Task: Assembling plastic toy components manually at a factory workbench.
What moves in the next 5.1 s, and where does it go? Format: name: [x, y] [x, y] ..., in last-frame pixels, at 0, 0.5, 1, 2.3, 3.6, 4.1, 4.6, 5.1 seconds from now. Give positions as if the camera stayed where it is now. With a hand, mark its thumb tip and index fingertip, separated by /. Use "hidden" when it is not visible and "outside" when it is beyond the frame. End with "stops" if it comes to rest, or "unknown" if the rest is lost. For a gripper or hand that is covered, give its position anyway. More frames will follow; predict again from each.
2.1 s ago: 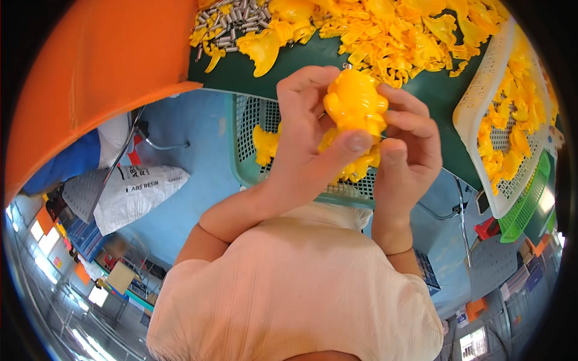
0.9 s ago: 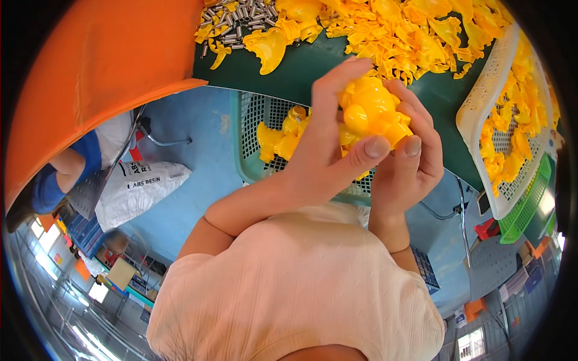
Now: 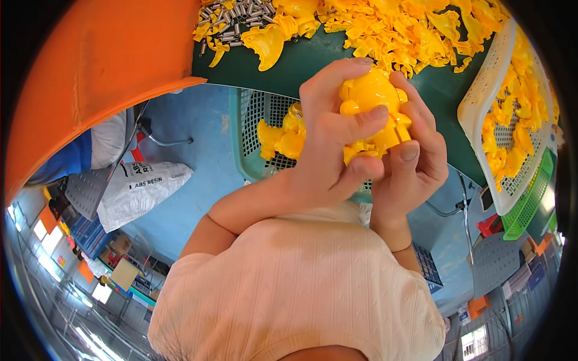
yellow plastic toy assembly with metal pin: [374, 110] [373, 99] [373, 107] [374, 110] [357, 113] [314, 167] stops
left hand: [393, 164]/[383, 121] [392, 133]/[387, 89] [371, 138]/[367, 56] [358, 121]/[359, 52] [315, 77]/[370, 87] [294, 122]/[307, 120] [305, 107]/[312, 90] [315, 102]/[323, 91]
right hand: [402, 146]/[403, 108] [412, 138]/[403, 96] [399, 143]/[409, 97] [373, 148]/[403, 113] [353, 139]/[382, 91] [373, 159]/[372, 142] [431, 110]/[429, 94] [361, 41]/[383, 1]

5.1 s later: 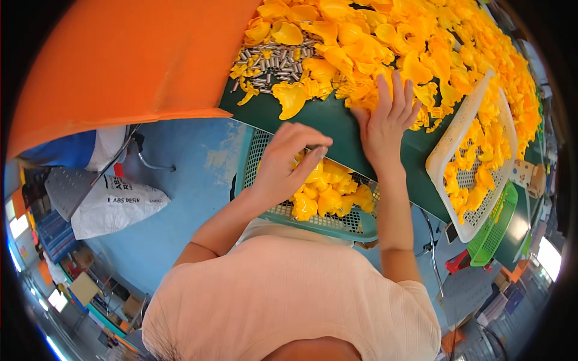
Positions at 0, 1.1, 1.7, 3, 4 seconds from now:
yellow toy body shell with feet: hidden hidden hidden [395, 178] [317, 155]
small metal pin: hidden hidden hidden [345, 181] [349, 154]
left hand: [319, 153]/[327, 145] [328, 126]/[311, 83] [328, 124]/[317, 81] [360, 196]/[364, 145] [302, 146]/[329, 122]
right hand: [358, 106]/[382, 78] [414, 133]/[426, 115] [456, 163]/[463, 160] [407, 173]/[411, 165] [352, 163]/[358, 153]

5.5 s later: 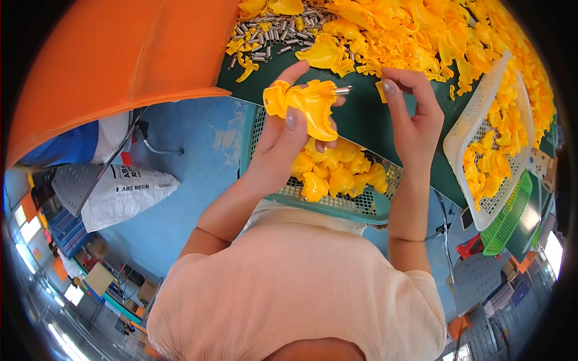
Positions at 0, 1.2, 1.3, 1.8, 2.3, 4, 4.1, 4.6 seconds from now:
yellow toy body shell with feet: [305, 106] [327, 117] [327, 116] [332, 116] [333, 116] [343, 111] [343, 111] [281, 119]
small metal pin: [342, 91] [348, 88] [347, 87] [355, 85] [355, 83] [372, 93] [373, 94] [311, 96]
left hand: [286, 106]/[301, 69] [350, 138]/[326, 84] [351, 138]/[326, 83] [356, 137]/[333, 80] [361, 146]/[330, 79] [361, 138]/[346, 80] [358, 131]/[345, 78] [288, 131]/[279, 87]
right hand: [391, 89]/[390, 77] [394, 75]/[404, 76] [397, 74]/[404, 75] [394, 74]/[403, 73] [404, 85]/[410, 82] [377, 136]/[376, 125] [381, 133]/[377, 121] [309, 55]/[301, 46]

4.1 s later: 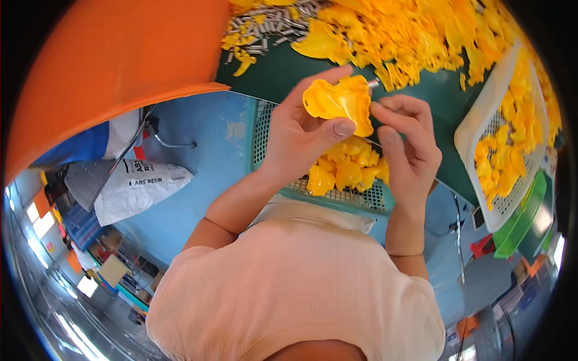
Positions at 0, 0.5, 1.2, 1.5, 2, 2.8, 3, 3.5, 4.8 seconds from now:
yellow toy body shell with feet: [340, 104] [275, 114] [310, 108] [304, 98] [313, 103] [317, 103] [316, 103] [322, 111] [318, 132]
small metal pin: [372, 84] [305, 89] [347, 94] [340, 82] [348, 93] [352, 95] [352, 95] [365, 108] [333, 168]
rounded ribbed yellow shell: hidden hidden hidden hidden hidden hidden [434, 24] [435, 63] [364, 108]
left hand: [355, 125]/[342, 68] [281, 127]/[273, 81] [307, 119]/[306, 73] [300, 104]/[301, 74] [307, 106]/[311, 78] [312, 106]/[317, 80] [311, 106]/[316, 80] [296, 102]/[321, 83] [300, 91]/[349, 112]
right hand: [383, 127]/[378, 114] [304, 46]/[294, 37] [453, 58]/[457, 48] [457, 64]/[463, 55] [433, 33]/[437, 33] [436, 35]/[431, 26] [436, 36]/[437, 29] [460, 81]/[432, 49] [356, 122]/[362, 78]

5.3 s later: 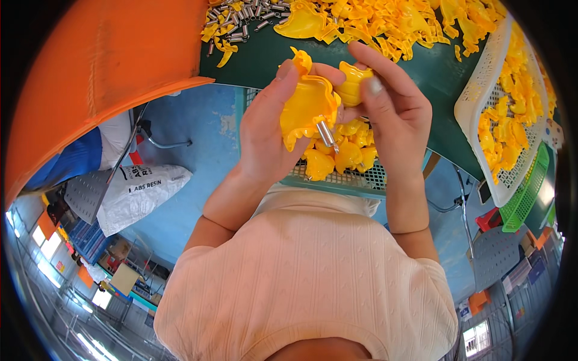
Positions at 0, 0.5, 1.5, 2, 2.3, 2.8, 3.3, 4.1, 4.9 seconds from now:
yellow toy body shell with feet: [308, 106] [313, 103] [319, 86] [321, 90] [342, 93] [348, 113] [344, 109] [338, 103] [330, 101]
small metal pin: [325, 134] [331, 139] [351, 94] [356, 97] [385, 98] hidden hidden hidden hidden
rounded ribbed yellow shell: [353, 84] [359, 70] [337, 15] stops
curved yellow plastic shell: hidden hidden hidden [433, 6] [413, 49] [370, 72] [361, 80] [350, 78] [333, 81]
left hand: [279, 67]/[334, 79] [287, 66]/[338, 77] [295, 77]/[316, 55] [301, 83]/[320, 55] [322, 98]/[350, 63] [332, 115]/[341, 74] [324, 94]/[329, 76] [323, 90]/[324, 83] [321, 89]/[317, 63]
right hand: [359, 89]/[358, 49] [372, 68]/[370, 43] [432, 5]/outside [449, 12]/[450, 8] [420, 49]/[416, 23] [386, 74]/[391, 60] [374, 85]/[382, 76] [365, 83]/[372, 76] [363, 90]/[361, 73]

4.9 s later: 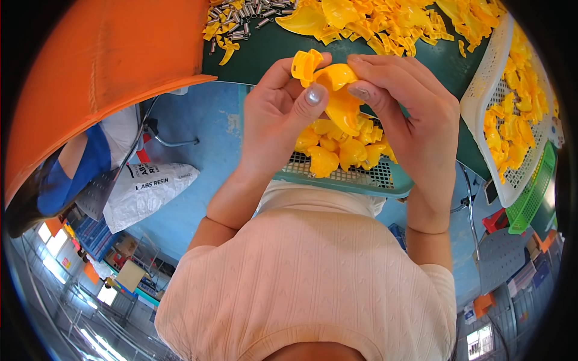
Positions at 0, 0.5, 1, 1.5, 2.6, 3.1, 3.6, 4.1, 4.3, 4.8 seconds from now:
yellow toy body shell with feet: [334, 97] [342, 101] [345, 104] [347, 109] [346, 111] [365, 89] [364, 86] [345, 79] [344, 77] [366, 79]
small metal pin: hidden hidden hidden [393, 106] hidden [406, 64] [359, 54] [323, 48] [321, 46] [339, 45]
curved yellow plastic shell: [337, 76] [348, 74] [354, 78] [362, 85] [361, 89] [375, 81] [347, 78] hidden hidden hidden
thin yellow shell piece: hidden hidden hidden hidden hidden hidden outside outside outside [393, 32]
left hand: [324, 84]/[320, 58] [334, 98]/[312, 84] [336, 105]/[312, 87] [337, 109]/[321, 71] [337, 107]/[322, 75] [366, 124]/[336, 67] [343, 95]/[352, 53] [317, 81]/[334, 61] [323, 84]/[333, 57] [348, 97]/[346, 41]
right hand: [367, 85]/[365, 67] [372, 83]/[370, 65] [381, 83]/[371, 68] [370, 89]/[359, 72] [371, 94]/[359, 74] [391, 109]/[397, 86] [432, 89]/[429, 67] [447, 15]/[454, 8] outside [419, 46]/[426, 24]

